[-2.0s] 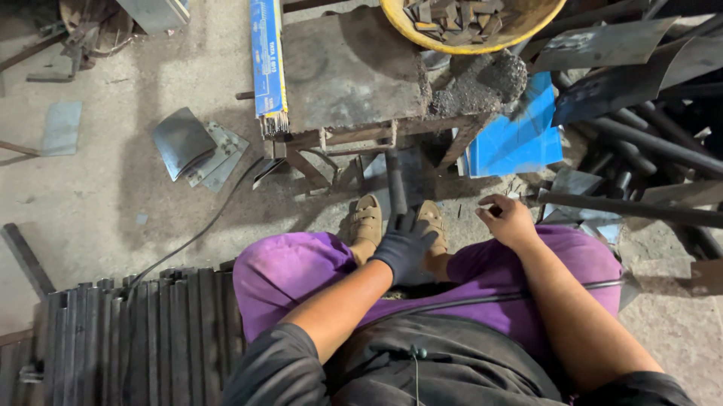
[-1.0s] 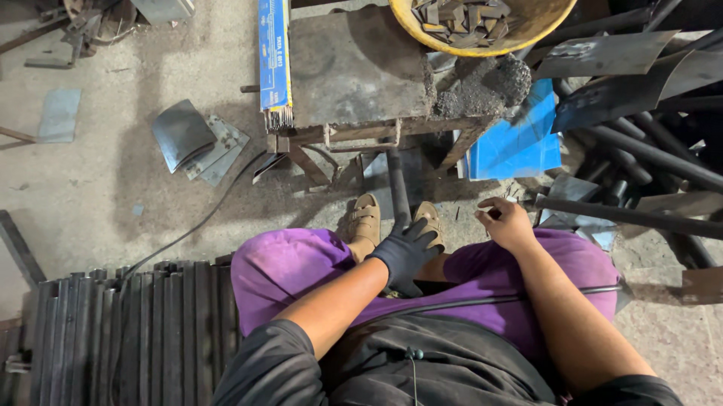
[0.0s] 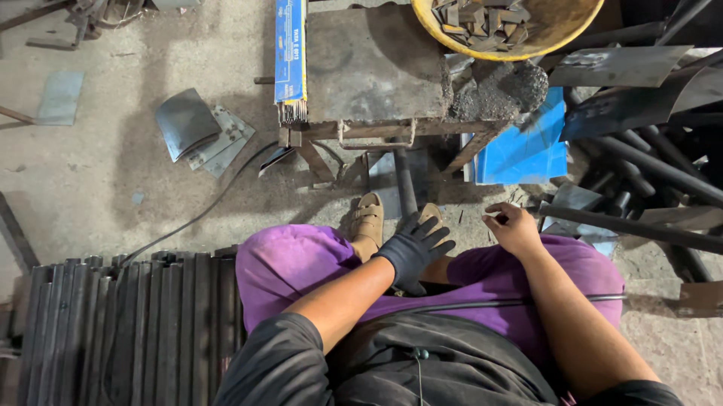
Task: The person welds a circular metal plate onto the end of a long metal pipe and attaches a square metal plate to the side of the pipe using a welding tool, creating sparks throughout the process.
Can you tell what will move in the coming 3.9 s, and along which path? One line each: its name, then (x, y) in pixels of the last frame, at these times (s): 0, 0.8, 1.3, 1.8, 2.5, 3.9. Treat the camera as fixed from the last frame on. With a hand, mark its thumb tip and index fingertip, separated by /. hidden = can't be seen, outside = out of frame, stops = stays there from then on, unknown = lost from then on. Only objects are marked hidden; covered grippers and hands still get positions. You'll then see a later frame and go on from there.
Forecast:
metal pipe with round cap and square plate: (406, 186) (406, 191) (408, 185) (408, 177) (419, 152) (421, 23)
left hand: (423, 293)/(452, 238) (377, 206)/(367, 165) (409, 234)/(425, 215) (418, 211)/(428, 201) outside (363, 67)/(336, 40)
right hand: (484, 218)/(489, 210) (486, 219)/(490, 212) (490, 221)/(493, 212) (506, 235)/(510, 223) (575, 195)/(581, 185) (521, 193)/(523, 182)

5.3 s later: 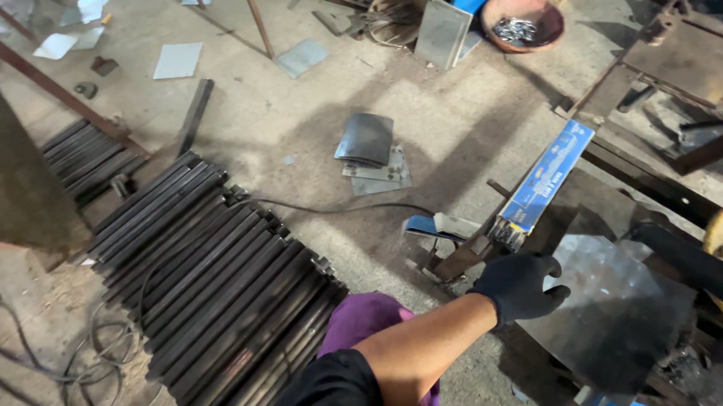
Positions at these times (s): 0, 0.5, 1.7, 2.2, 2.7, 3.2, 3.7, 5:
welding electrode holder with cable: hidden hidden hidden outside outside outside outside (693, 322)
small flat metal piece: hidden hidden (562, 294) (574, 285) hidden hidden hidden hidden
left hand: (568, 295)/(556, 274) (596, 327)/(596, 322) (558, 307)/(561, 303) (567, 298)/(568, 286) (604, 249)/(594, 241) (616, 216)/(611, 212) (611, 213)/(612, 203) (607, 215)/(597, 208)

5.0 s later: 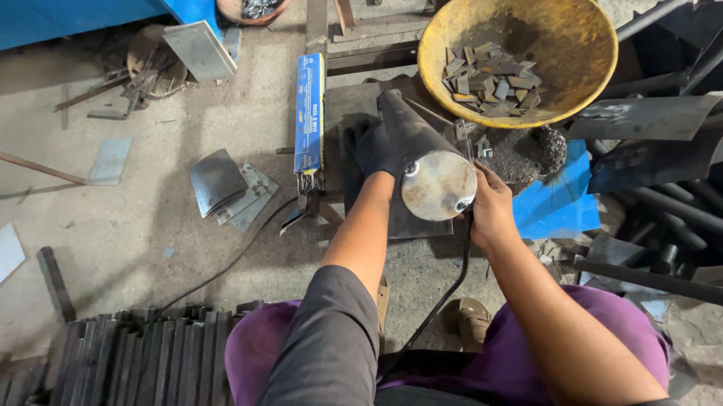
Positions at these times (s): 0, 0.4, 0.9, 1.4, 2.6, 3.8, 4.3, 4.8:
metal pipe with round cap and square plate: (408, 136) (408, 136) (408, 136) (408, 136) (408, 136) (408, 136) (408, 136) (433, 151)
welding electrode holder with cable: (470, 167) (461, 165) (458, 159) (458, 158) (456, 170) (477, 155) (494, 152) (497, 169)
small flat metal piece: hidden hidden hidden hidden hidden (393, 115) (379, 128) (401, 128)
left hand: (394, 130)/(389, 129) (398, 132)/(395, 127) (396, 129)/(392, 127) (393, 129)/(389, 128) (393, 129)/(388, 129) (392, 128)/(382, 110) (386, 150)/(378, 137) (416, 140)/(413, 97)
right hand: (473, 166)/(462, 160) (461, 161)/(457, 157) (452, 162)/(458, 152) (455, 167)/(459, 157) (460, 169)/(453, 170) (478, 161)/(473, 152) (496, 158)/(488, 153) (472, 175)/(502, 147)

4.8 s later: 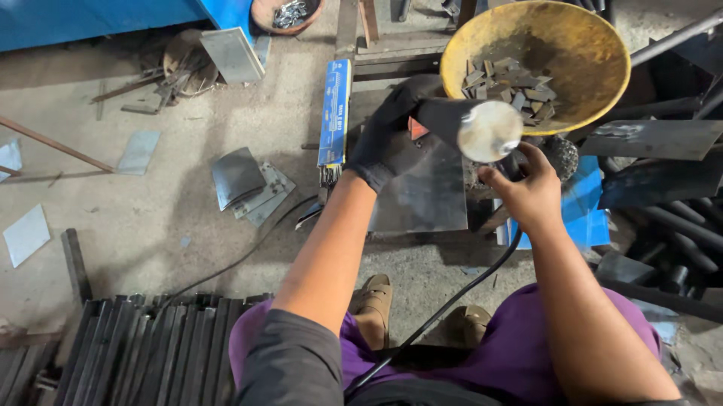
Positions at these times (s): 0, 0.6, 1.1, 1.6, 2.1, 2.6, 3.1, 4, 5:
metal pipe with round cap and square plate: (443, 120) (396, 134) (428, 137) (413, 140) (425, 134) (424, 132) (411, 133) (389, 138) (397, 135)
welding electrode holder with cable: (508, 167) (480, 153) (471, 148) (480, 149) (472, 151) (472, 153) (471, 152) (468, 153) (466, 155)
left hand: (432, 134)/(431, 95) (395, 123)/(393, 102) (422, 129)/(431, 100) (413, 113)/(415, 115) (417, 125)/(409, 105) (415, 126)/(418, 107) (410, 128)/(410, 112) (399, 130)/(399, 113) (404, 133)/(399, 114)
right hand: (484, 171)/(514, 147) (459, 176)/(491, 146) (455, 174)/(480, 147) (468, 162)/(484, 150) (457, 171)/(479, 153) (457, 172)/(478, 154) (457, 175)/(467, 153) (451, 176)/(468, 153) (449, 177)/(466, 153)

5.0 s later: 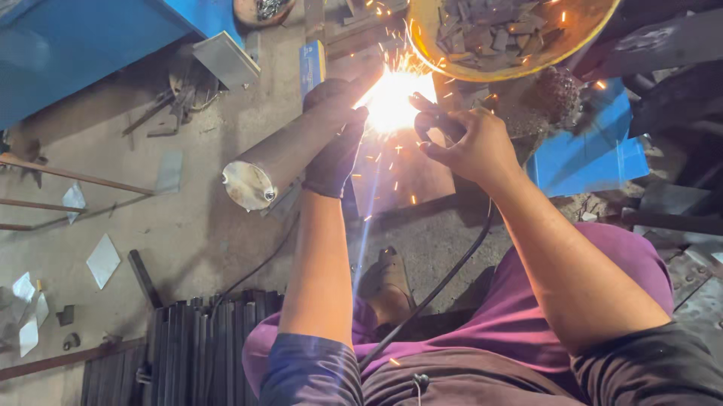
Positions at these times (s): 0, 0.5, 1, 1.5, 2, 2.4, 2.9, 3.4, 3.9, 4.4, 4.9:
metal pipe with round cap and square plate: (311, 133) (309, 132) (310, 132) (308, 130) (309, 134) (311, 133) (306, 131) (353, 110) (448, 32) (439, 28) (437, 28)
welding electrode holder with cable: (441, 120) (437, 122) (436, 122) (462, 85) (447, 121) (444, 121) (444, 121) (457, 112) (420, 161) (394, 149) (392, 146)
left hand: (365, 113)/(354, 95) (364, 116)/(354, 95) (365, 113)/(345, 91) (363, 112)/(351, 91) (363, 120)/(350, 105) (367, 111)/(352, 89) (369, 109)/(352, 89) (353, 147)/(333, 129) (418, 204)/(419, 215) (437, 206)/(435, 208) (438, 203)/(444, 190)
right hand: (425, 147)/(441, 117) (424, 152)/(435, 119) (421, 153)/(437, 120) (461, 94)/(467, 95) (453, 107)/(448, 125) (449, 108)/(444, 129) (447, 106)/(441, 124) (461, 122)/(455, 102) (432, 182)/(424, 152) (406, 168)/(399, 146) (405, 162)/(397, 140)

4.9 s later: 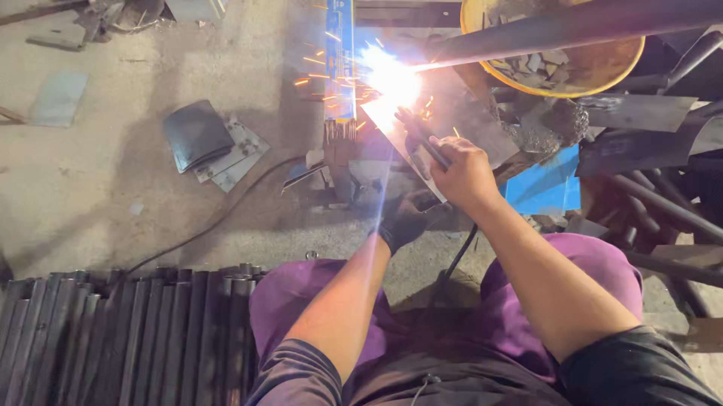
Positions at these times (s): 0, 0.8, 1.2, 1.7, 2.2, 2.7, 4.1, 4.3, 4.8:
welding electrode holder with cable: (425, 141) (427, 140) (429, 142) (433, 143) (431, 142) (431, 142) (433, 143) (432, 144) (506, 121)
left hand: (450, 208)/(451, 196) (433, 188)/(431, 191) (428, 183)/(422, 182) (432, 186)/(419, 178) (431, 183)/(423, 186) (439, 193)/(431, 179) (443, 199)/(431, 172) (442, 200)/(432, 173) (419, 136)/(404, 118)
right hand: (434, 160)/(432, 137) (436, 160)/(436, 138) (436, 162)/(438, 138) (437, 162)/(439, 139) (438, 160)/(441, 138) (436, 162)/(442, 138) (437, 161)/(442, 139) (437, 163)/(443, 143) (508, 143)/(518, 113)

